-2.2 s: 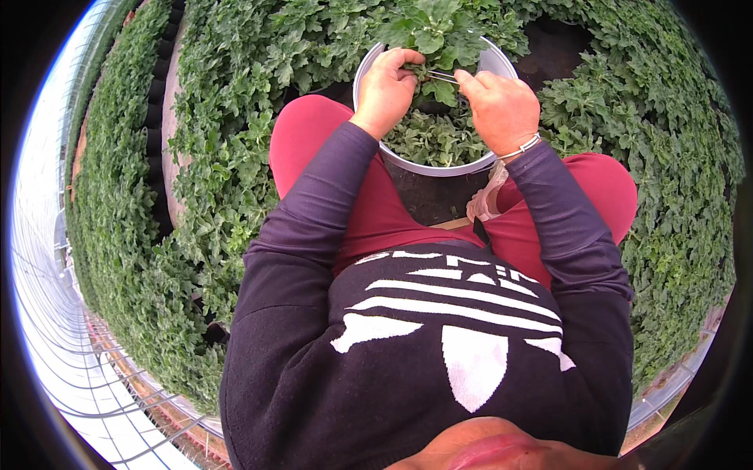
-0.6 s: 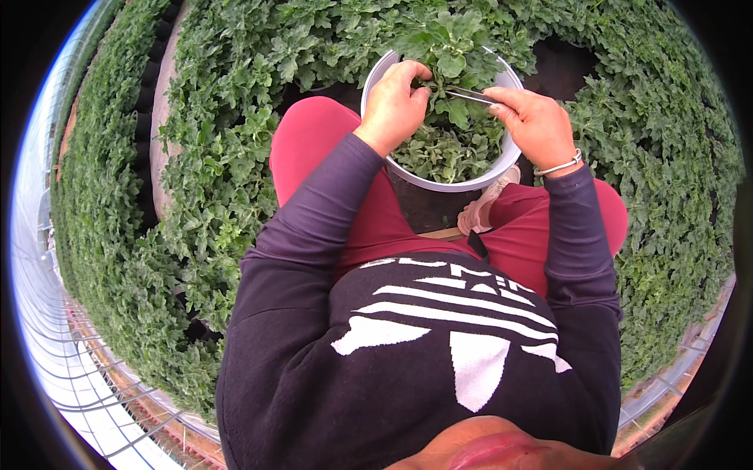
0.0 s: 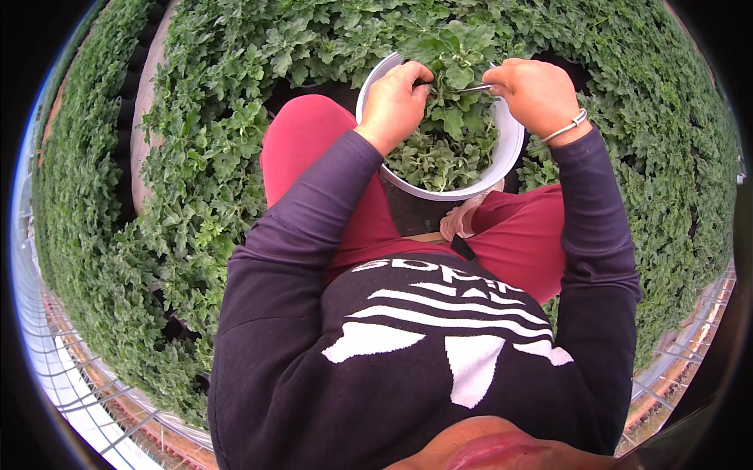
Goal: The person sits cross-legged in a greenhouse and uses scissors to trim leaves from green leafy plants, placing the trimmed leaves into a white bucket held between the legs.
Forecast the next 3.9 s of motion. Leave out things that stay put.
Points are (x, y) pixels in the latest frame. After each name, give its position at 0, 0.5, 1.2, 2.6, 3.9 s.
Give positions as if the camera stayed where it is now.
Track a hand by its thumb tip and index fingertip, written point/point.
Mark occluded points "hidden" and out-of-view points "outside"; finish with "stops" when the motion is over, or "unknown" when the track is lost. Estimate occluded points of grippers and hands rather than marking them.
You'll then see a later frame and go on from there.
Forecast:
metal tweezers: (481, 88) (476, 90) (475, 94) (491, 114) (492, 79)
left hand: (425, 87)/(426, 75) (425, 86)/(428, 75) (424, 88)/(429, 76) (433, 97)/(434, 86) (443, 59)/(440, 46)
right hand: (496, 86)/(490, 82) (491, 89)/(489, 87) (485, 93)/(481, 88) (506, 117)/(502, 111) (506, 88)/(503, 80)

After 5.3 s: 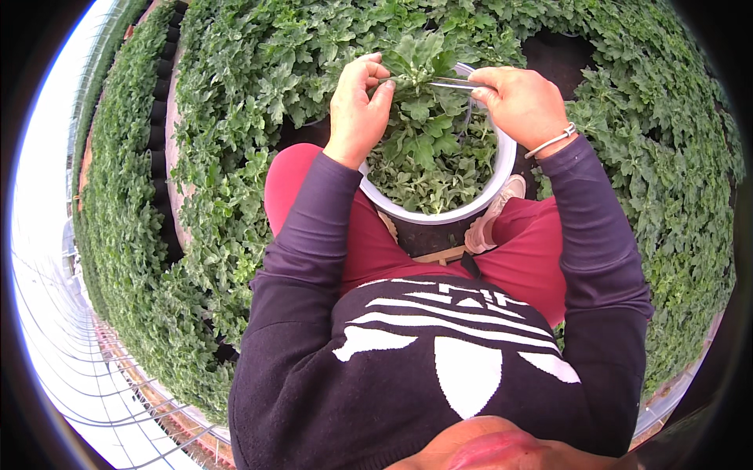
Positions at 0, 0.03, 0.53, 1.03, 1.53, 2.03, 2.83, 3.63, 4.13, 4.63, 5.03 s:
metal tweezers: (460, 83) (460, 82) (454, 77) (448, 82) (446, 82) (451, 66) (454, 82) (459, 85) (464, 94) stops
left hand: (389, 83)/(383, 73) (390, 85)/(385, 73) (404, 81)/(400, 73) (403, 82)/(400, 75) (403, 83)/(399, 75) (403, 82)/(398, 75) (409, 70)/(399, 65) (409, 68)/(401, 65) (408, 69)/(401, 66) (408, 70)/(400, 65) (412, 73)/(406, 69)
right hand: (474, 91)/(473, 81) (474, 89)/(473, 79) (471, 85)/(472, 77) (463, 93)/(464, 82) (458, 90)/(458, 82) (466, 74)/(455, 73) (469, 89)/(467, 80) (473, 94)/(467, 91) (473, 100)/(467, 98) (474, 95)/(469, 87) (475, 104)/(470, 101)

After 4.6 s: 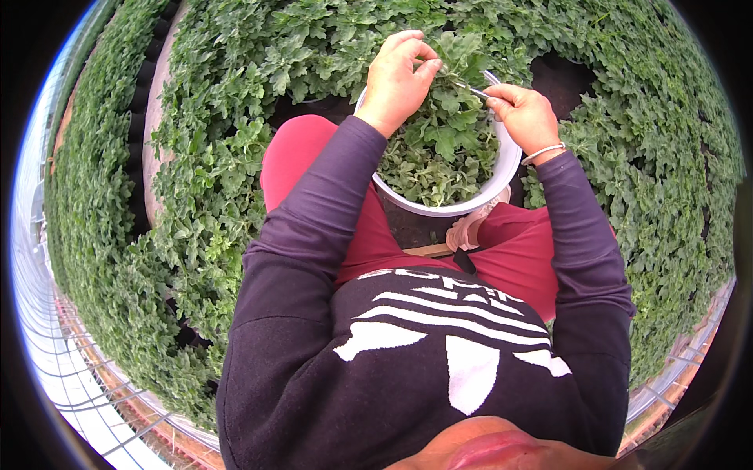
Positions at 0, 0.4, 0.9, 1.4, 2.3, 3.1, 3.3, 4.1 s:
metal tweezers: (478, 93) (477, 97) (515, 83) (520, 108) (488, 84) (491, 88) (493, 92) (491, 95)
left hand: (437, 62)/(430, 56) (440, 66)/(435, 61) (434, 66)/(427, 62) (436, 80)/(430, 63) (450, 86)/(453, 53) (446, 81)/(449, 48) stops
right hand: (490, 100)/(486, 91) (489, 108)/(483, 104) (526, 94)/(517, 88) (537, 121)/(525, 107) (505, 95)/(504, 78) (503, 97)/(503, 86) (503, 101)/(504, 93) (499, 106)/(499, 92)

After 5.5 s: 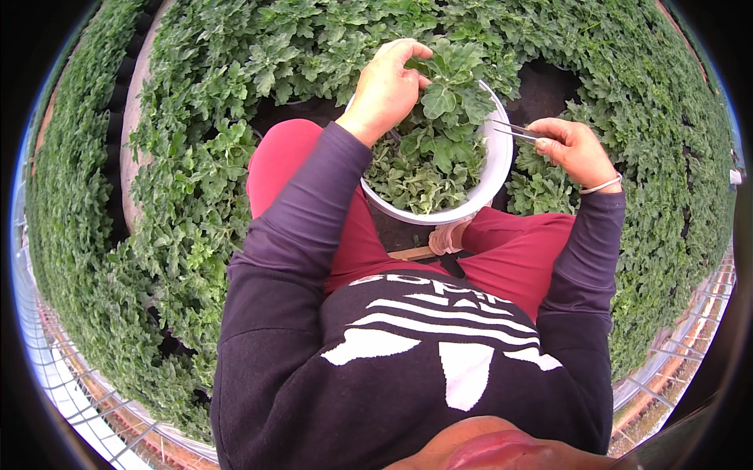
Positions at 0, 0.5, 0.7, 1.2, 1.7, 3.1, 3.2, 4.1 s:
metal tweezers: (521, 132) (495, 130) (487, 124) (490, 126) (470, 101) (531, 155) (529, 115) (477, 97)
left hand: (413, 75)/(428, 57) (445, 86)/(455, 78) (443, 71)/(452, 69) (459, 76)/(463, 63) (458, 66)/(452, 62) (441, 62)/(444, 52) (440, 74)/(443, 59) (403, 80)/(420, 69)
right hand: (538, 146)/(529, 135) (513, 145)/(503, 130) (506, 143)/(499, 127) (504, 145)/(500, 129) (481, 112)/(488, 114) (549, 171)/(541, 156) (548, 138)/(541, 120) (494, 108)/(492, 99)

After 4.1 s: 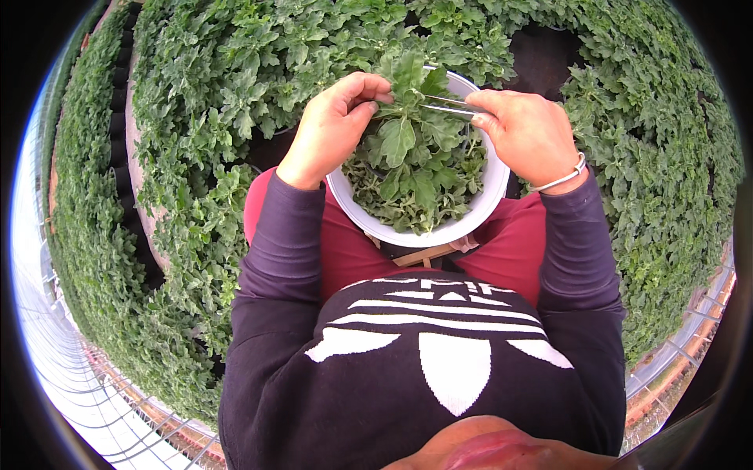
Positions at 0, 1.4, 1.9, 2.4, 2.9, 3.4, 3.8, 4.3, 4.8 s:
metal tweezers: (456, 107) (480, 84) (444, 75) (433, 147) (442, 135) (437, 125) (429, 153) (424, 160) (441, 164)
leafy plant in black pot: (415, 134) (406, 119) (391, 119) (370, 117) (375, 119) (365, 112) (351, 132) (364, 129) (373, 115)
left hand: (371, 106)/(387, 87) (341, 110)/(348, 99) (338, 126)/(340, 112) (313, 74)/(331, 81) (316, 155)/(318, 141) (334, 142)/(339, 125) (302, 145)/(319, 122) (309, 136)/(333, 115) (333, 121)/(342, 107)
right hand: (477, 118)/(474, 104) (488, 91)/(481, 89) (446, 81)/(442, 88) (436, 141)/(422, 143) (443, 122)/(431, 129) (436, 110)/(427, 116) (433, 163)/(418, 160) (433, 182)/(421, 174) (439, 142)/(429, 145)

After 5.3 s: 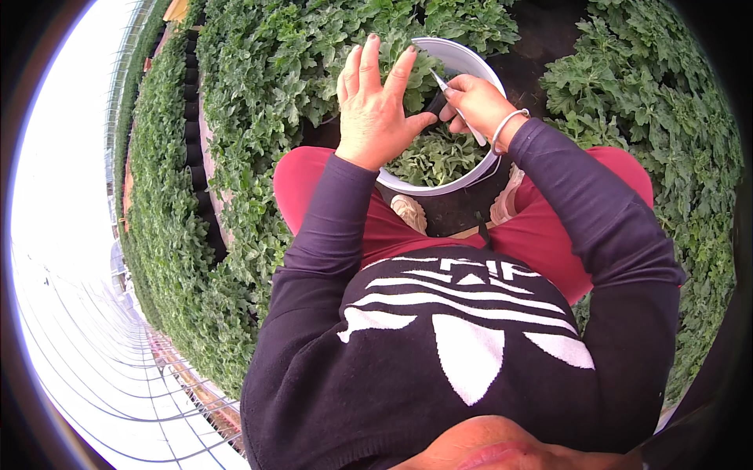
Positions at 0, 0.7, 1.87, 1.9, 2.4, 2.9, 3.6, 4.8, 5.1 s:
metal tweezers: (453, 102) (420, 92) hidden hidden (419, 74) (412, 84) hidden (463, 112) (449, 93)
leafy plant in black pot: (412, 85) (394, 87) stops
left hand: (426, 116)/(412, 52) (373, 83)/(364, 75) (374, 80)/(364, 73) (374, 80)/(364, 74) (366, 85)/(359, 78) (365, 86)/(361, 78) unknown
right hand: (444, 90)/(442, 93) (438, 86)/(439, 88) (429, 89)/(429, 88) (432, 87)/(432, 87) (438, 69)/(437, 70) (433, 76)/(430, 77) (422, 78)/(425, 79) (484, 105)/(479, 98) (468, 89)/(466, 81)

